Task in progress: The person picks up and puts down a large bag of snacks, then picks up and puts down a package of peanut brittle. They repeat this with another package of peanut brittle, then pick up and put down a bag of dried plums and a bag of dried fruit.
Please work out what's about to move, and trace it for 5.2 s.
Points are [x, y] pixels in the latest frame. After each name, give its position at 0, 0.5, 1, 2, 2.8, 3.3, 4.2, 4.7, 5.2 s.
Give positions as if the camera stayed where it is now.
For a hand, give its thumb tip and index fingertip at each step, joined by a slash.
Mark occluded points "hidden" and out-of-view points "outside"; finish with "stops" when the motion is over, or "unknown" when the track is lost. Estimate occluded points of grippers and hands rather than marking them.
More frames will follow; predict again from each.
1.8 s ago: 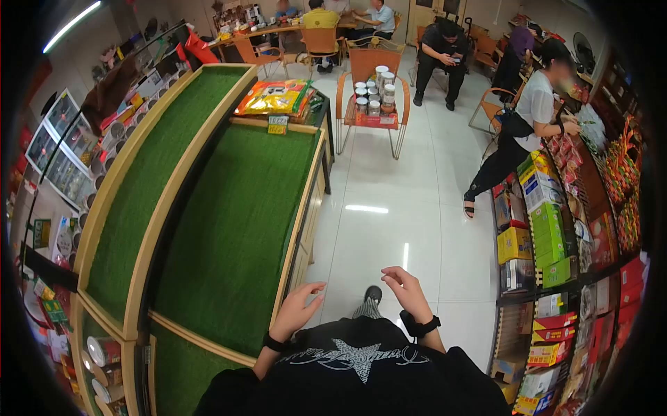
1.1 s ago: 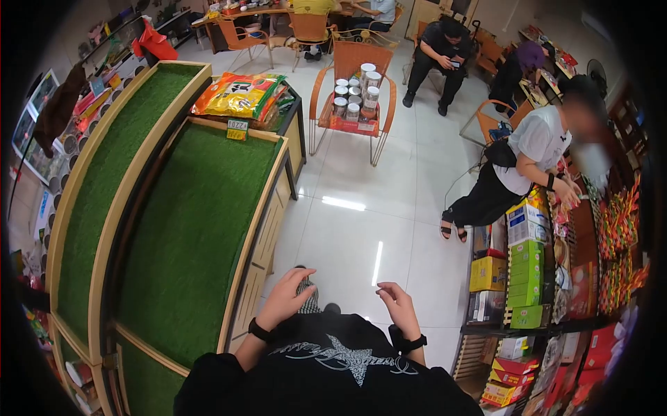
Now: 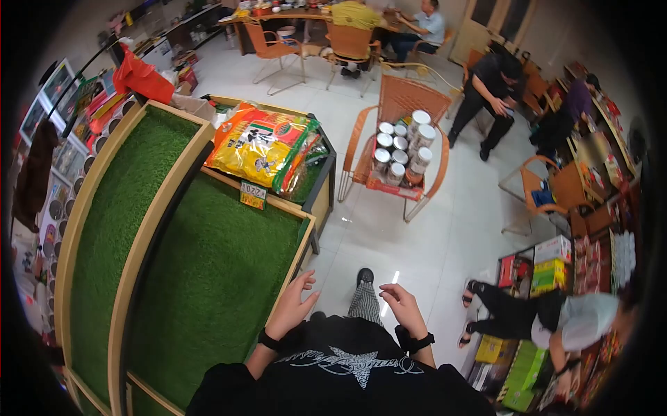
yellow bag of rice crackers: [258, 145] [258, 145] [258, 145] [255, 146] [263, 154] [267, 210] [401, 370] outside outside
left hand: [318, 294]/[312, 273] [359, 217]/[347, 198] [331, 181]/[315, 169] [268, 181]/[260, 190] [271, 168]/[264, 176] [309, 231]/[303, 237] [470, 317]/[465, 320] [429, 398]/[425, 399] outside
right hand: [385, 295]/[383, 288] [412, 214]/[408, 210] [379, 178]/[375, 177] [311, 123]/[311, 121] [294, 121]/[293, 127] [286, 151]/[281, 155] [361, 328]/[351, 332] [289, 409]/[282, 409] [243, 395]/[239, 394]

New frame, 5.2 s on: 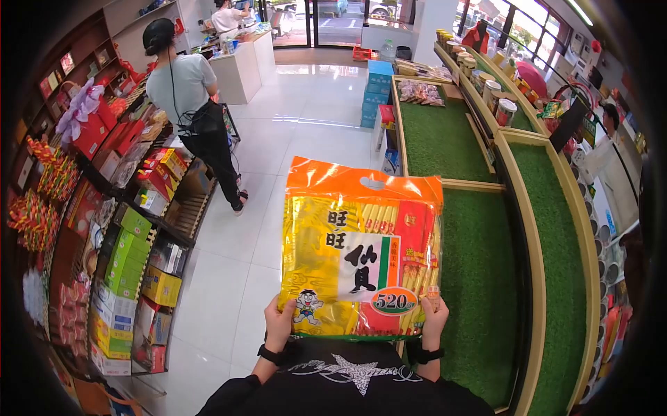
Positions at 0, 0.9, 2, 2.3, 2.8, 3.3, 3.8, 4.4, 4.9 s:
yellow bag of rice crackers: [361, 253] [325, 166] [368, 111] [377, 108] [361, 80] [361, 94] [397, 96] [420, 122] [434, 130]
left hand: [292, 299]/[293, 295] [257, 180]/[261, 181] [328, 106]/[328, 109] [337, 96]/[336, 99] [323, 69]/[324, 70] [333, 71]/[334, 76] [373, 67]/[373, 71] [410, 86]/[409, 91] [419, 100]/[417, 102]
right hand: [424, 299]/[426, 294] [373, 187]/[375, 186] [409, 112]/[410, 114] [411, 110]/[411, 112] [386, 78]/[388, 80] [389, 90]/[389, 94] [420, 96]/[419, 101] [427, 121]/[424, 126] [431, 130]/[430, 135]

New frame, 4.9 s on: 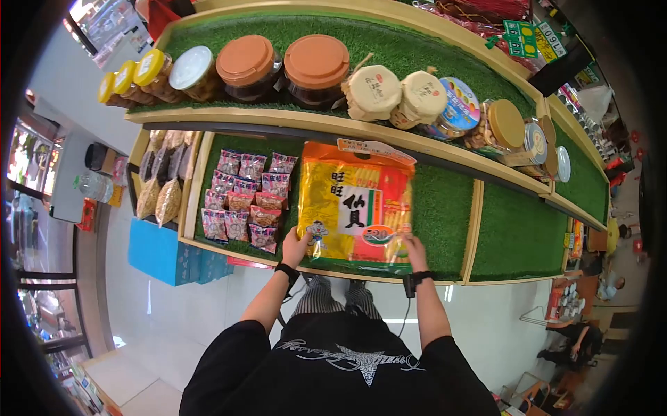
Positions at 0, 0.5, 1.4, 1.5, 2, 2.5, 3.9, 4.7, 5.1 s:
yellow bag of rice crackers: [354, 206] [347, 210] [387, 210] stops
left hand: [309, 233]/[303, 231] [298, 247]/[287, 237] [464, 309]/[466, 288] [480, 323]/[485, 303] [530, 321]/[531, 312] [548, 290]/[548, 288] [568, 306]/[567, 305] [584, 278]/[583, 277] [584, 275]/[584, 273]
right hand: [404, 238]/[403, 238] [389, 257]/[405, 250] [455, 401]/[451, 397] [446, 409]/[442, 406] [466, 404]/[463, 400] [511, 377]/[507, 374] [539, 367]/[534, 363] [562, 337]/[558, 334] [575, 323]/[570, 320]

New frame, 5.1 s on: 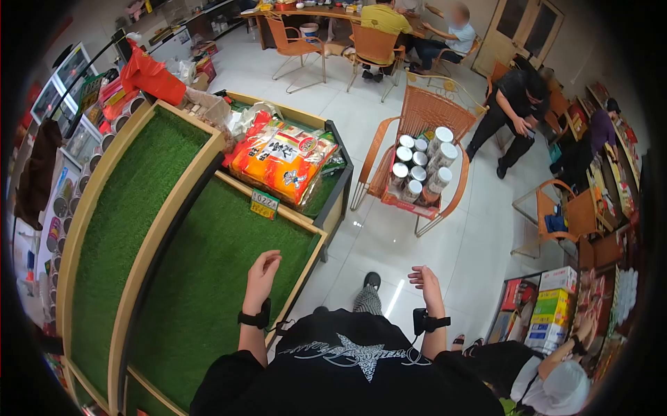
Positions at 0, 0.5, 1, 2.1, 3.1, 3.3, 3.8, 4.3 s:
orange-red bag of snow rice crackers: [281, 159] [281, 159] [281, 159] [279, 155] [295, 168] [294, 178] [332, 310] [371, 363]
left hand: [277, 261]/[277, 252] [350, 212]/[345, 202] [313, 204]/[304, 197] [275, 187]/[273, 196] [304, 189]/[306, 198] [312, 206]/[311, 214] [382, 328]/[379, 329] [422, 352]/[419, 349]
right hand: [426, 266]/[413, 269] [471, 219]/[460, 224] [421, 177]/[411, 187] [313, 132]/[317, 140] [324, 143]/[323, 149] [326, 148]/[323, 152] [333, 254]/[328, 258] [343, 325]/[341, 326]

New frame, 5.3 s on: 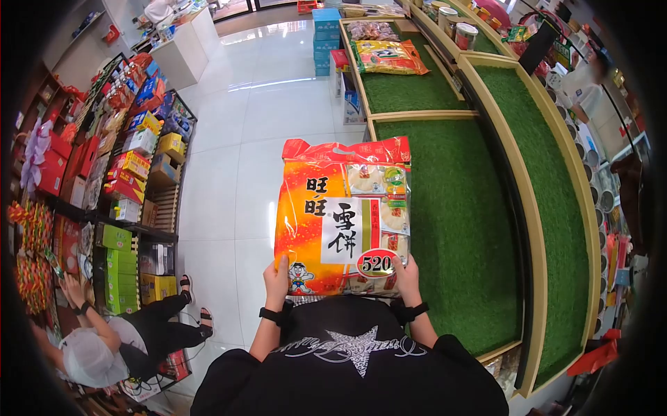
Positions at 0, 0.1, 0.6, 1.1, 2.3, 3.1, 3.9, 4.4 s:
orange-red bag of snow rice crackers: [343, 220] [340, 198] [295, 117] [272, 96] [389, 52] [413, 63] [408, 75] [437, 103]
left hand: [284, 256]/[291, 262] [282, 236]/[289, 243] [248, 159]/[253, 170] [233, 142]/[238, 152] [351, 61]/[348, 67] [388, 68]/[383, 71] [378, 81]/[376, 81] [380, 93]/[389, 87]
right hand: [395, 256]/[395, 251] [392, 240]/[393, 237] [349, 169]/[353, 169] [316, 138]/[324, 138] [400, 97]/[405, 102] [402, 93]/[410, 102] [388, 104]/[400, 113] [385, 116]/[387, 126]

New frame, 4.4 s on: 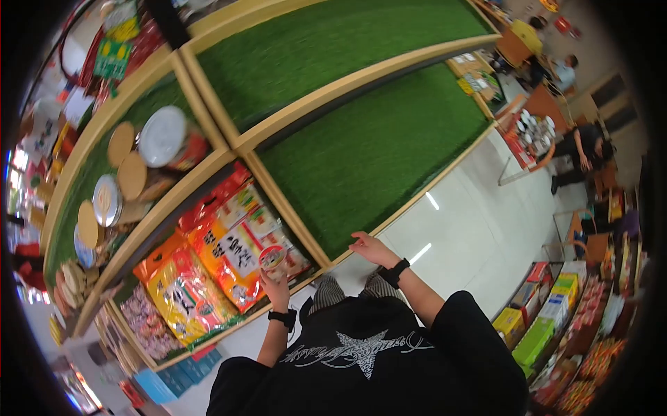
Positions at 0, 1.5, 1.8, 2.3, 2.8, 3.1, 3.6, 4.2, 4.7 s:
left hand: [283, 275]/[260, 269] [495, 141]/[493, 136] [492, 131]/[490, 127] [502, 122]/[498, 118] [523, 124]/[516, 119] [517, 113]/[509, 108] [506, 86]/[498, 82] [493, 85]/[487, 89] [484, 96]/[473, 103]
right hand: [351, 248]/[353, 240] [525, 221]/[523, 220] [522, 206]/[518, 207] [534, 174]/[530, 172] [544, 166]/[542, 166] [541, 150]/[538, 150] [533, 116]/[530, 116] [504, 92]/[501, 92] [488, 91]/[483, 93]

